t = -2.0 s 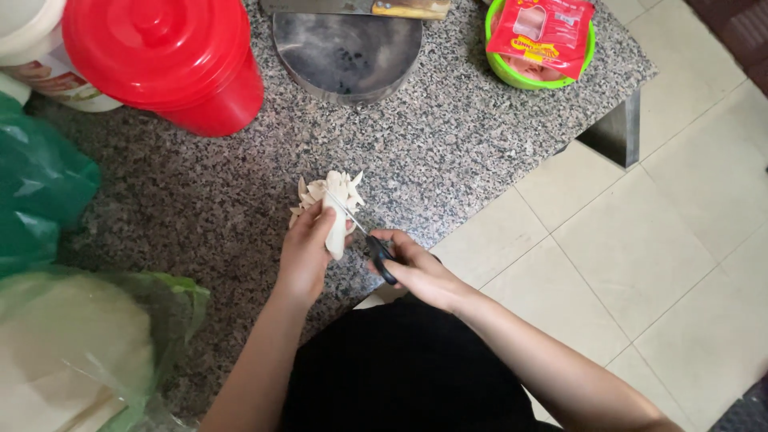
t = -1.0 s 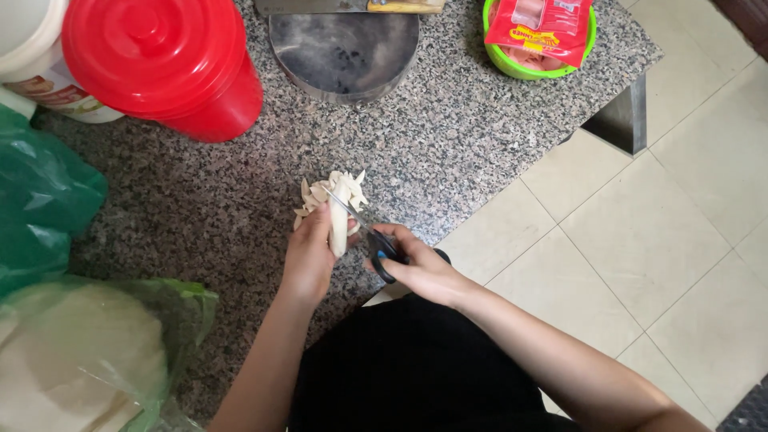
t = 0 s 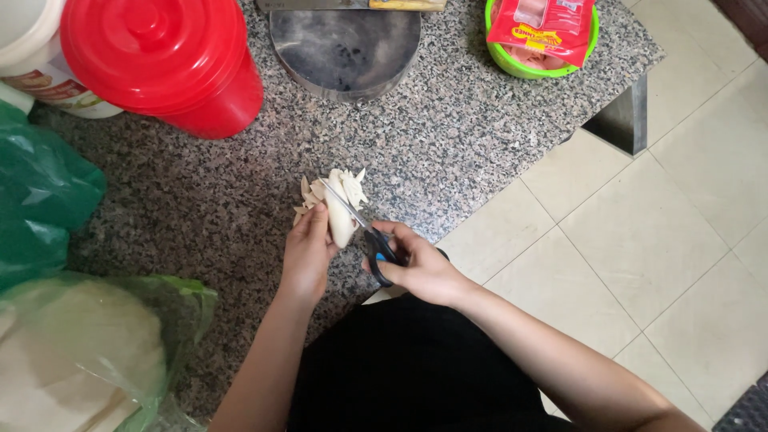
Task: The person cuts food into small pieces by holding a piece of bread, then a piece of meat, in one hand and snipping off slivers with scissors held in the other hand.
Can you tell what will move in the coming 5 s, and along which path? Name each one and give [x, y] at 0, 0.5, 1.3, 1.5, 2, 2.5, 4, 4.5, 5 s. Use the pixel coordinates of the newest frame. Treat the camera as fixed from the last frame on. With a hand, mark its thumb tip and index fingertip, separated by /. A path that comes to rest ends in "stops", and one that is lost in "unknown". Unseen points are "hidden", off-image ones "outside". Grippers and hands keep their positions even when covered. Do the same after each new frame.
piece of white bread: [338, 216] [339, 213] [328, 209] [334, 213] [333, 207] [339, 213] [320, 210] [319, 212] [341, 210]
left hand: [319, 207]/[335, 204] [331, 205]/[338, 194] [329, 208]/[332, 194] [330, 209]/[338, 198] [319, 205]/[326, 194] [340, 213]/[334, 194] [305, 208]/[331, 195] [307, 211]/[330, 203] [336, 211]/[335, 194]
right hand: [379, 266]/[370, 227] [379, 256]/[373, 228] [384, 254]/[376, 229] [379, 262]/[371, 228] [380, 261]/[375, 227] [378, 265]/[372, 229] [415, 235]/[391, 247] [410, 238]/[387, 248] [386, 258]/[374, 230]

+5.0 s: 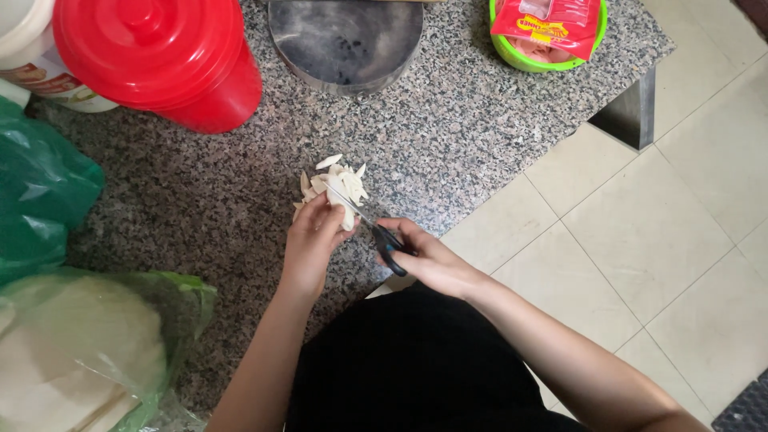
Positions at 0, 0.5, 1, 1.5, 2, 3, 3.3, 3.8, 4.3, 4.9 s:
left hand: [336, 207]/[335, 190] [331, 211]/[334, 191] [317, 203]/[325, 190] [339, 210]/[336, 191] [319, 205]/[321, 186] [323, 207]/[325, 187] [327, 207]/[331, 190] [332, 212]/[335, 191] [320, 208]/[320, 192] [327, 209]/[324, 193]
right hand: [387, 254]/[375, 226] [386, 261]/[375, 230] [393, 246]/[381, 232] [384, 264]/[372, 232] [383, 253]/[375, 227] [383, 261]/[376, 226] [385, 256]/[376, 221] [385, 272]/[376, 225] [385, 263]/[379, 217] [389, 268]/[377, 225]

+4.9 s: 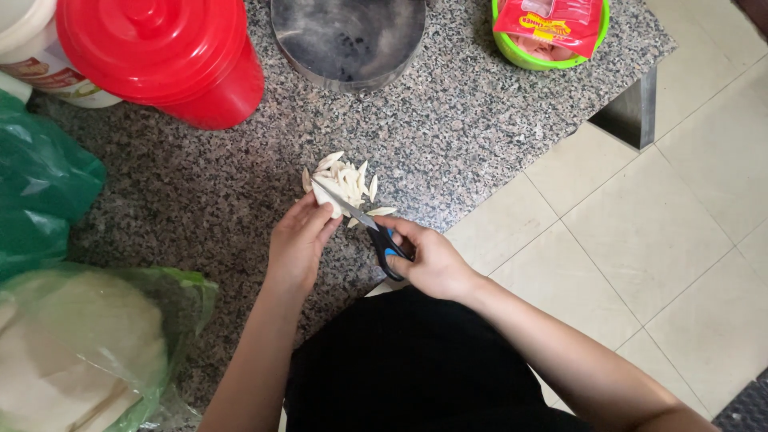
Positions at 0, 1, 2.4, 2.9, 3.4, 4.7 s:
scissors with black and blue handles: [371, 226] [372, 223] [372, 218] [370, 224] [379, 216] [416, 184]
left hand: [326, 206]/[323, 190] [325, 205]/[326, 188] [321, 202]/[321, 188] [322, 202]/[321, 190] [313, 200]/[314, 189] [263, 231]/[263, 220]
right hand: [388, 265]/[376, 222] [389, 262]/[376, 221] [386, 259]/[375, 215] [381, 267]/[371, 221] [390, 251]/[383, 210] [418, 218]/[437, 179]

